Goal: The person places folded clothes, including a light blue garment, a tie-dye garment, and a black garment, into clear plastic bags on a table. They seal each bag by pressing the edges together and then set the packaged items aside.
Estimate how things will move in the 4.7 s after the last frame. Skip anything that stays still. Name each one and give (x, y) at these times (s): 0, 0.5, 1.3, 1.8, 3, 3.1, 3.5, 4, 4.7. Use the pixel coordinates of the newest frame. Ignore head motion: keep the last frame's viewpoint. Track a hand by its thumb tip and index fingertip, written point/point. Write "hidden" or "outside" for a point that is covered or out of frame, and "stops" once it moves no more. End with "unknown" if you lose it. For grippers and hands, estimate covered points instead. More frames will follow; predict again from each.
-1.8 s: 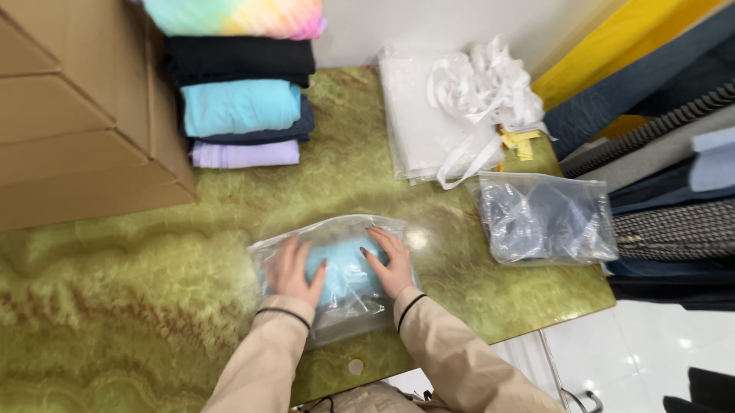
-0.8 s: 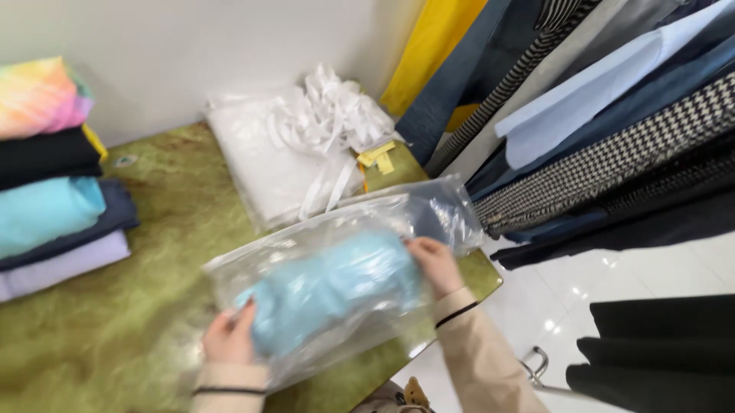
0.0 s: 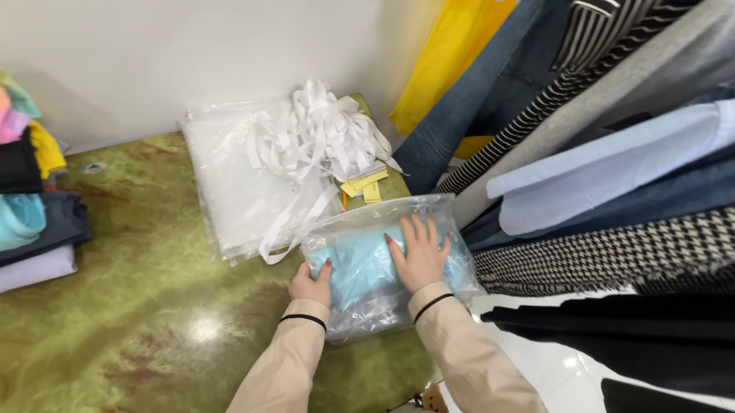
light blue garment in clear plastic bag: (385, 264) (398, 271) stops
clear plastic zip bag: (250, 178) (250, 178) (250, 178) (250, 178) (256, 176) (255, 176) (226, 183) (125, 250) (138, 361)
left hand: (332, 261)/(321, 270) (238, 243)/(220, 256) (245, 251)/(228, 250) (252, 250)/(241, 257) (246, 240)/(242, 253) (239, 237)/(238, 248) (162, 203)/(166, 215) (28, 284)/(29, 305) outside
right hand: (389, 239)/(402, 219) (384, 251)/(397, 228) (360, 261)/(370, 242) (360, 259)/(368, 243) (357, 258)/(365, 241) (357, 258)/(366, 241) (359, 261)/(366, 243) (343, 266)/(351, 245) (172, 355)/(181, 362)

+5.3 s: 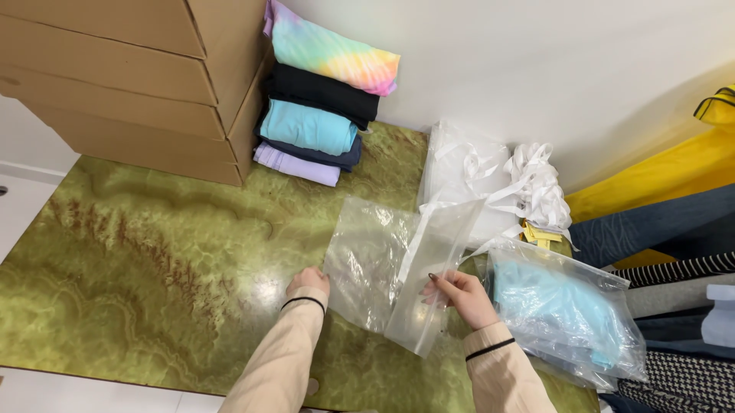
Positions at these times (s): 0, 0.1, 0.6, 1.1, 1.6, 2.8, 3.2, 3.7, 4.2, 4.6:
clear plastic zip bag: (396, 270) (383, 280) (238, 272) (199, 268) (199, 265) (194, 246) (179, 227) (186, 217) (184, 219) (174, 227)
folded tie-dye garment: (333, 54) (333, 54) (333, 54) (333, 54) (333, 54) (333, 54) (333, 54) (341, 58) (343, 51) (358, 101)
left hand: (328, 276)/(324, 279) (316, 282)/(315, 284) (108, 290)/(108, 293) (278, 309)/(270, 290) (308, 281)/(298, 275) (262, 237)/(261, 247) (270, 246)/(268, 254) (274, 251)/(271, 257) (272, 250)/(270, 255) (266, 241)/(265, 250)
right hand: (428, 277)/(427, 285) (428, 280)/(424, 291) (342, 269)/(345, 276) (293, 297)/(318, 267) (303, 301)/(315, 266) (316, 268)/(312, 261) (330, 102)/(340, 81) (324, 71)/(322, 25) (353, 53)/(339, 26) (371, 80)/(366, 56)

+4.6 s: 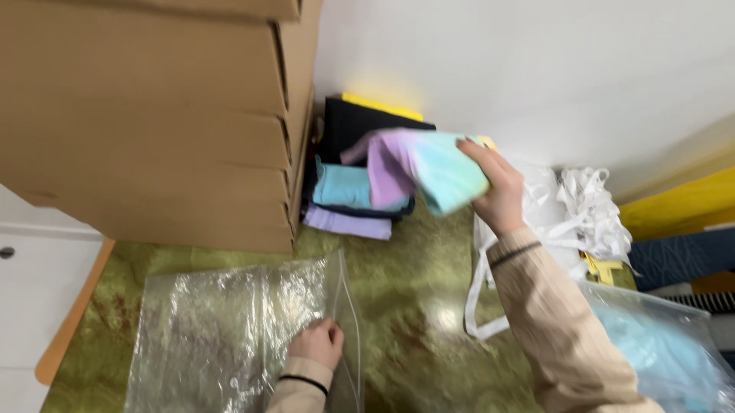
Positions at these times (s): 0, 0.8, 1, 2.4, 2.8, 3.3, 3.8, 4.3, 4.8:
clear plastic zip bag: (243, 338) (243, 357) (236, 356) (247, 357) (247, 357) (240, 358) (230, 359) (233, 370) (250, 373)
folded tie-dye garment: (425, 170) (410, 312) (406, 313) (429, 325) (427, 337) (439, 355) (430, 377) (415, 387) (411, 388)
left hand: (336, 329)/(334, 337) (338, 339)/(331, 350) (334, 342)/(328, 353) (434, 330)/(409, 315) (427, 340)/(408, 327) (358, 359)/(339, 342) (337, 358)/(328, 354) (333, 360)/(328, 363) (354, 366)/(349, 368)
right hand: (463, 169)/(461, 146) (429, 317)/(411, 312) (440, 348)/(428, 300) (438, 320)/(438, 318) (428, 333)/(429, 322) (433, 360)/(436, 335) (435, 395)/(423, 362) (418, 411)/(403, 377) (403, 411)/(393, 376)

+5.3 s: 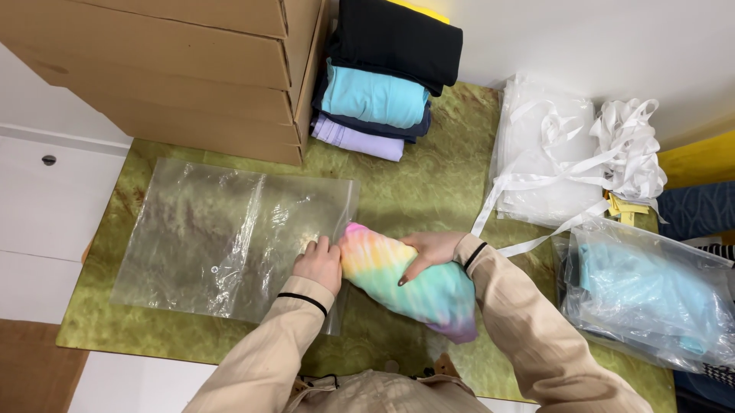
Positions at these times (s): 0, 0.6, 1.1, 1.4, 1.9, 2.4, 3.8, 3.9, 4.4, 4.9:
clear plastic zip bag: (238, 244) (252, 232) (244, 230) (239, 229) (241, 234) (249, 242) (241, 263) (241, 265) (221, 275) (229, 265)
folded tie-dye garment: (408, 281) (407, 283) (389, 267) (381, 269) (370, 260) (359, 255) (267, 260) (268, 260) (198, 263) (181, 261)
left hand: (338, 262)/(331, 260) (349, 252)/(341, 255) (342, 274)/(334, 269) (339, 292)/(326, 288) (341, 285)/(336, 293) (346, 292)/(341, 296) (358, 324)/(352, 326) (357, 323)/(350, 327) (345, 339)/(338, 340) (351, 341)/(340, 338)
right hand: (402, 288)/(394, 266) (394, 288)/(388, 268) (385, 269)/(377, 253) (375, 266)/(365, 252) (364, 256)/(355, 237) (345, 249)/(345, 229) (257, 263)/(271, 260) (264, 268)/(281, 267) (182, 273)/(200, 273) (220, 268)/(223, 266)

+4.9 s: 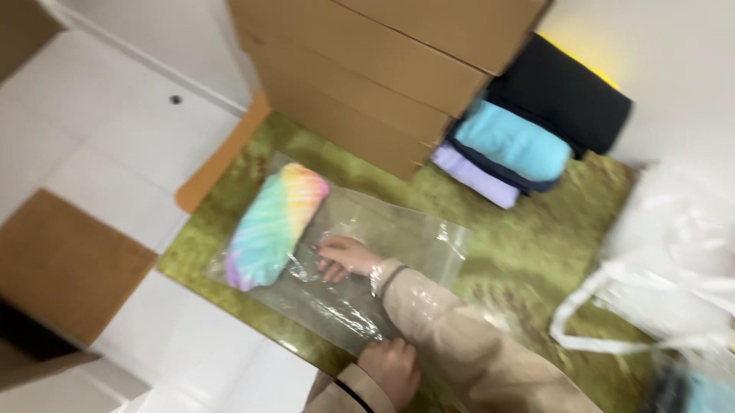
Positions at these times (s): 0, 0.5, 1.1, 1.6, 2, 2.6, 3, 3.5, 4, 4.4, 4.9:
clear plastic zip bag: (339, 255) (333, 256) (340, 263) (374, 273) (407, 275) (407, 274) (408, 273) (407, 273) (407, 273) (445, 276) (402, 259)
folded tie-dye garment: (276, 226) (276, 226) (276, 226) (318, 243) (357, 245) (357, 245) (357, 245) (357, 245) (357, 245) (370, 246) (383, 254)
left hand: (415, 369)/(405, 362) (430, 356)/(411, 344) (411, 313)/(406, 280) (399, 290)/(396, 258) (413, 300)/(412, 267) (417, 294)/(413, 262) (419, 294)/(414, 262) (420, 292)/(414, 261) (423, 292)/(415, 262) (382, 272)/(369, 235) (384, 262)/(377, 239)
right hand: (318, 251)/(316, 249) (463, 272)/(456, 269) (445, 268)/(444, 271) (473, 287)/(472, 289) (501, 306)/(501, 312) (501, 313)/(498, 319) (495, 320)/(494, 332) (491, 343)/(493, 353) (492, 343)/(492, 351) (536, 327)/(533, 332) (416, 303)/(416, 306)

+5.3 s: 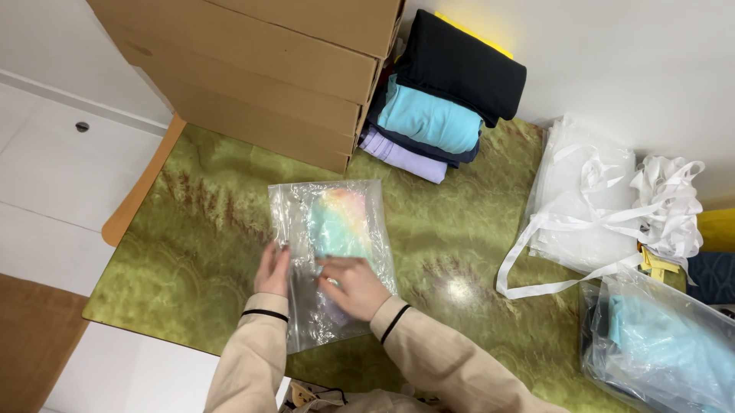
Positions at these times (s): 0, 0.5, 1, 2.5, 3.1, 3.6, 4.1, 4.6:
clear plastic zip bag: (331, 258) (337, 262) (343, 260) (715, 364) (725, 361) (734, 373) (729, 366) (729, 366)
folded tie-dye garment: (342, 250) (344, 254) (341, 255) outside outside outside outside outside
left hand: (291, 248)/(278, 241) (335, 266)/(312, 240) (325, 250)/(306, 234) (727, 386)/outside (711, 380)/(733, 341) (629, 325)/(632, 292) (466, 284)/(465, 255) (461, 284)/(462, 256)
right hand: (318, 279)/(322, 286) (349, 251)/(373, 216) (370, 258)/(374, 248) (733, 395)/(716, 406) outside outside (553, 251)/(560, 252) (541, 244)/(535, 248)

